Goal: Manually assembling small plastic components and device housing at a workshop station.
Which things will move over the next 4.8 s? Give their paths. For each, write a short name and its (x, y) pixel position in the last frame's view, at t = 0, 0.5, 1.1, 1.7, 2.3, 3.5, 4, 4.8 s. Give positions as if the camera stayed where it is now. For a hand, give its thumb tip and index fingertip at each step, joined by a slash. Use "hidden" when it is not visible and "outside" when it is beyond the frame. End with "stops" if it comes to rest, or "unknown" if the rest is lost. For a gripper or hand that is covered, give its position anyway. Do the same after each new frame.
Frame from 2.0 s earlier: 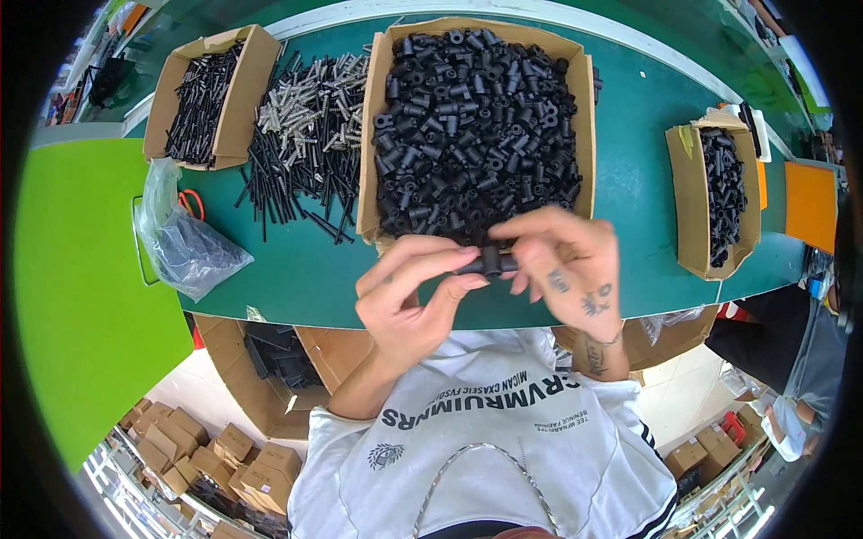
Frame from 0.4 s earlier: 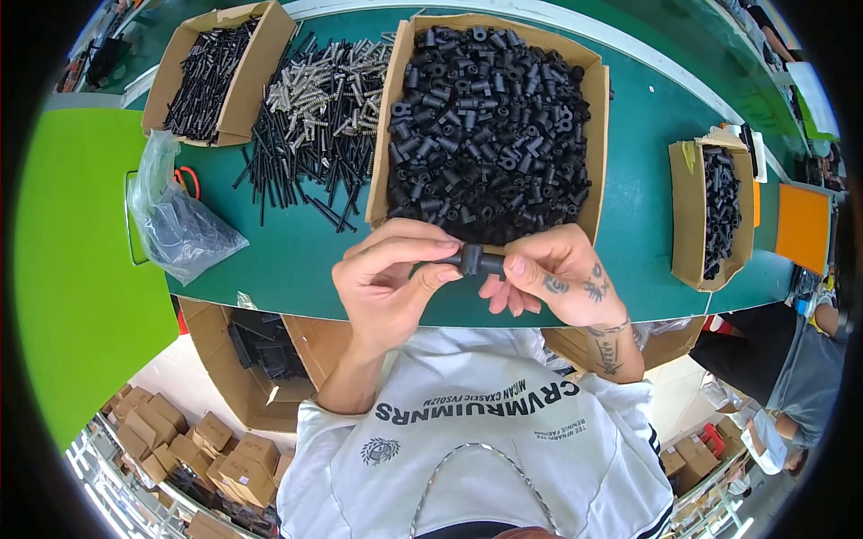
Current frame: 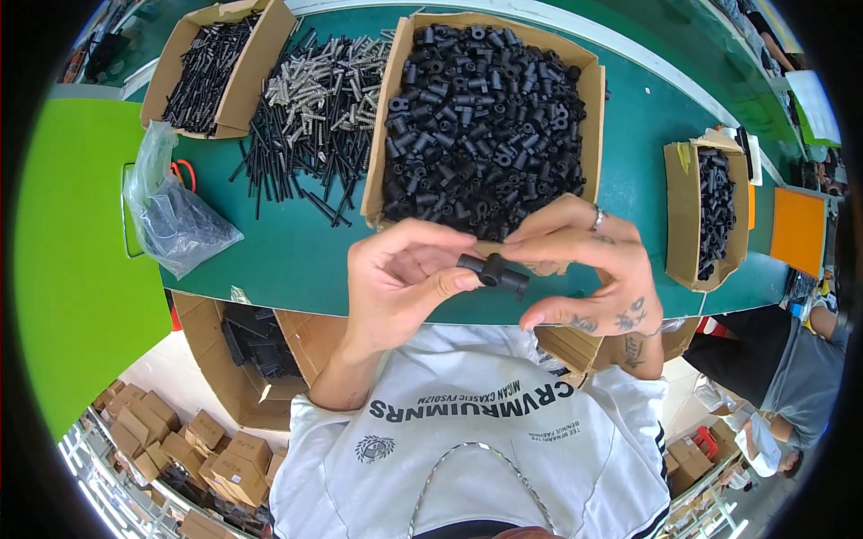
black plastic hinge assembly: (494, 272) (522, 306) (524, 280) (528, 271) (625, 97) stops
left hand: (470, 277)/(467, 242) (500, 287)/(481, 252) (506, 236)/(531, 245) (516, 230)/(533, 238) (423, 266)/(433, 261) (341, 217)/(336, 214) (334, 192)/(325, 191) (431, 158)/(444, 130)
right hand: (523, 333)/(516, 242) (527, 357)/(501, 284) (516, 327)/(532, 289) (524, 318)/(535, 277) (626, 120)/(630, 71) (707, 206)/(710, 200) (704, 207)/(708, 203) (699, 204)/(705, 186)

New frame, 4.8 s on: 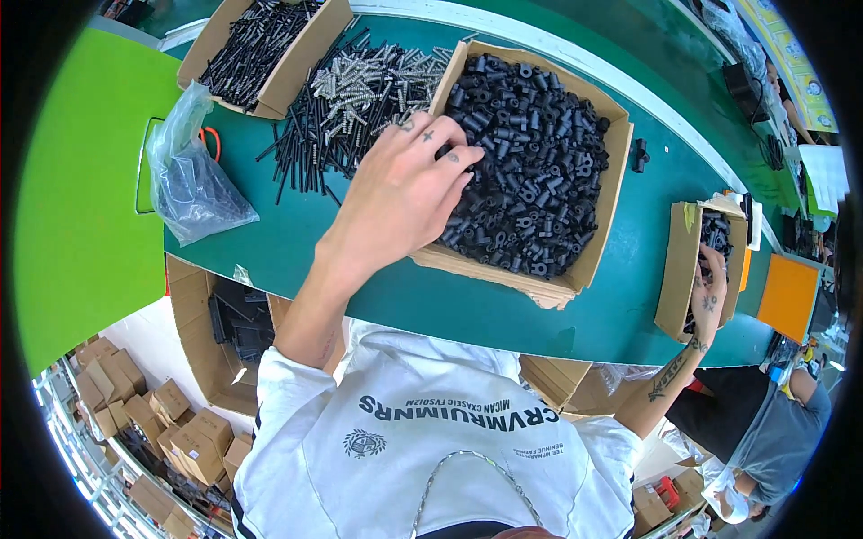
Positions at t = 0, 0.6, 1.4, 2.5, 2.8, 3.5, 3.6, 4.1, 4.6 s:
black plastic hinge assembly: hidden hidden (520, 259) (482, 275) (478, 273) (494, 270) (497, 270) (498, 271) (530, 289)
left hand: (460, 180)/(477, 156) (440, 175)/(458, 169) (489, 257)/(490, 242) (464, 275)/(454, 266) (459, 276)/(444, 264) (460, 276)/(463, 262) (463, 277)/(466, 263) (475, 286)/(457, 267) (493, 333)/(512, 318)
right hand: (695, 259)/(703, 243) (690, 260)/(696, 248) (515, 284)/(535, 248) (523, 226)/(532, 197) (523, 217)/(528, 201) (524, 270)/(544, 270) (523, 276)/(544, 277) (518, 298)/(549, 279) (499, 326)/(552, 250)

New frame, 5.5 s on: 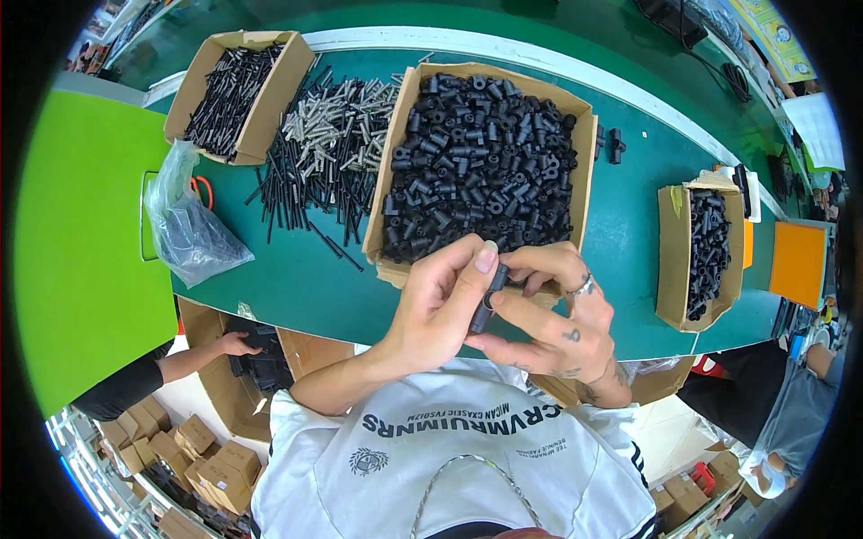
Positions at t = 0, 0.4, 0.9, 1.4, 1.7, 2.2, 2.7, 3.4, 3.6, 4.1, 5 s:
black plastic hinge assembly: (488, 299) (627, 257) (604, 279) (613, 288) (640, 325) (651, 356) (638, 345) (634, 344) (633, 341) (631, 340) (668, 108)
black plastic device housing: hidden hidden outside (475, 380) (579, 386) (571, 347) (590, 321) (587, 322) (586, 320) (583, 323) (585, 78)
left hand: (489, 248)/(495, 286) (550, 17)/(546, 2) outside (421, 420)/(465, 386) (559, 382)/(581, 370) (606, 354)/(637, 307) (553, 345)/(599, 319) (561, 352)/(599, 326) (561, 350)/(599, 323) (559, 349)/(598, 323) (365, 299)/(363, 287)
right hand: (477, 334)/(493, 304) (605, 272)/(662, 248) (592, 279)/(623, 265) (596, 302)/(640, 274) (617, 342)/(659, 314) (639, 377)/(666, 352) (633, 374)/(645, 349) (628, 359)/(637, 341) (628, 350)/(636, 339) (624, 355)/(638, 334) (653, 127)/(668, 91)

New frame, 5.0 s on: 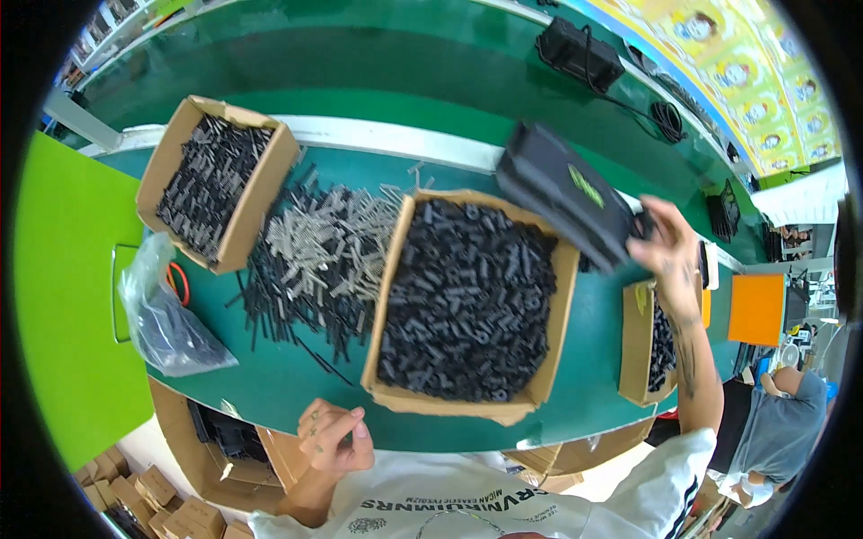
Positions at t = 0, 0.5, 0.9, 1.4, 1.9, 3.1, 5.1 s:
black plastic hinge assembly: hidden hidden hidden hidden hidden (562, 295) (525, 254)
left hand: (360, 420)/(360, 413) (339, 392)/(339, 392) (343, 400)/(343, 395) (396, 406)/(408, 398) (506, 333)/(511, 313) (528, 293)/(558, 276) (507, 265)/(510, 235)
right hand: (628, 250)/(643, 203) (483, 9)/outside (513, 69)/(510, 61) (656, 342)/(663, 330) (672, 336)/(678, 334) (566, 317)/(593, 303) (511, 280)/(515, 257)

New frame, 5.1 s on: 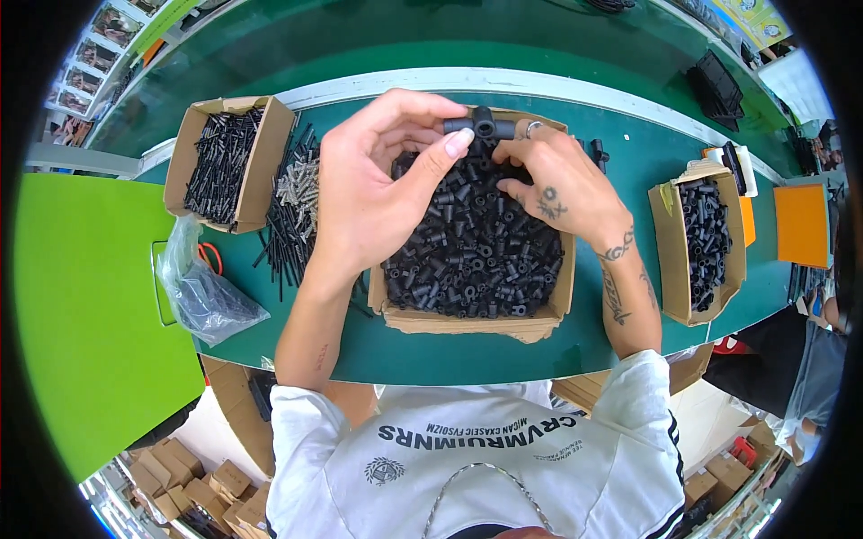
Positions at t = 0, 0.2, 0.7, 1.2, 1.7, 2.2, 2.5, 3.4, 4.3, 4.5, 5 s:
black plastic hinge assembly: (481, 128) (482, 130) (479, 128) (490, 134) (519, 162) (549, 204) (539, 172) (520, 145) (551, 319) (552, 324) (589, 309)
left hand: (465, 141)/(461, 113) (464, 142)/(464, 115) (460, 142)/(461, 115) (466, 150)/(464, 119) (463, 155)/(490, 148) (493, 197)/(538, 186) (491, 175)/(526, 175) (487, 170)/(489, 143) (544, 262)/(552, 292) (548, 270)/(559, 298) (559, 270)/(578, 278)
right hand: (511, 182)/(507, 156) (513, 184)/(507, 158) (511, 179)/(507, 160) (524, 161)/(519, 123) (527, 193)/(503, 130) (589, 213)/(522, 174) (571, 156)/(520, 115) (519, 198)/(542, 108) (545, 337)/(551, 314) (548, 346)/(558, 322) (593, 329)/(599, 284)

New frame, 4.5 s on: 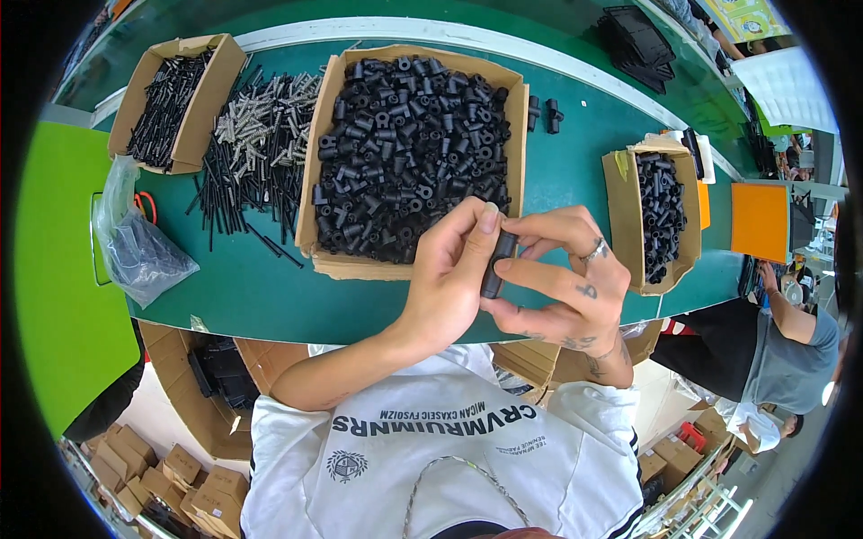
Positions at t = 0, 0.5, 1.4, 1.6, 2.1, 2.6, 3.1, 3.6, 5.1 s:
black plastic hinge assembly: (498, 264) (540, 246) (573, 117) stops
black plastic hinge assembly: hidden hidden hidden hidden (650, 208) (447, 218) (435, 243) (390, 238) (383, 221)
left hand: (493, 210)/(504, 243) (505, 211)/(526, 224) (401, 179)/(417, 135) (399, 173)/(410, 154) (401, 170)/(406, 145) (384, 200)/(382, 177) (405, 248)/(396, 228) (379, 255)/(368, 231) (367, 235)/(359, 217)
right hand: (492, 298)/(504, 265) (543, 279)/(551, 224) (634, 142)/(647, 124) (651, 206)/(659, 196) (642, 217)/(652, 203) (434, 243)/(462, 198) (429, 259)/(457, 216) (418, 231)/(418, 184) (422, 231)/(415, 198)

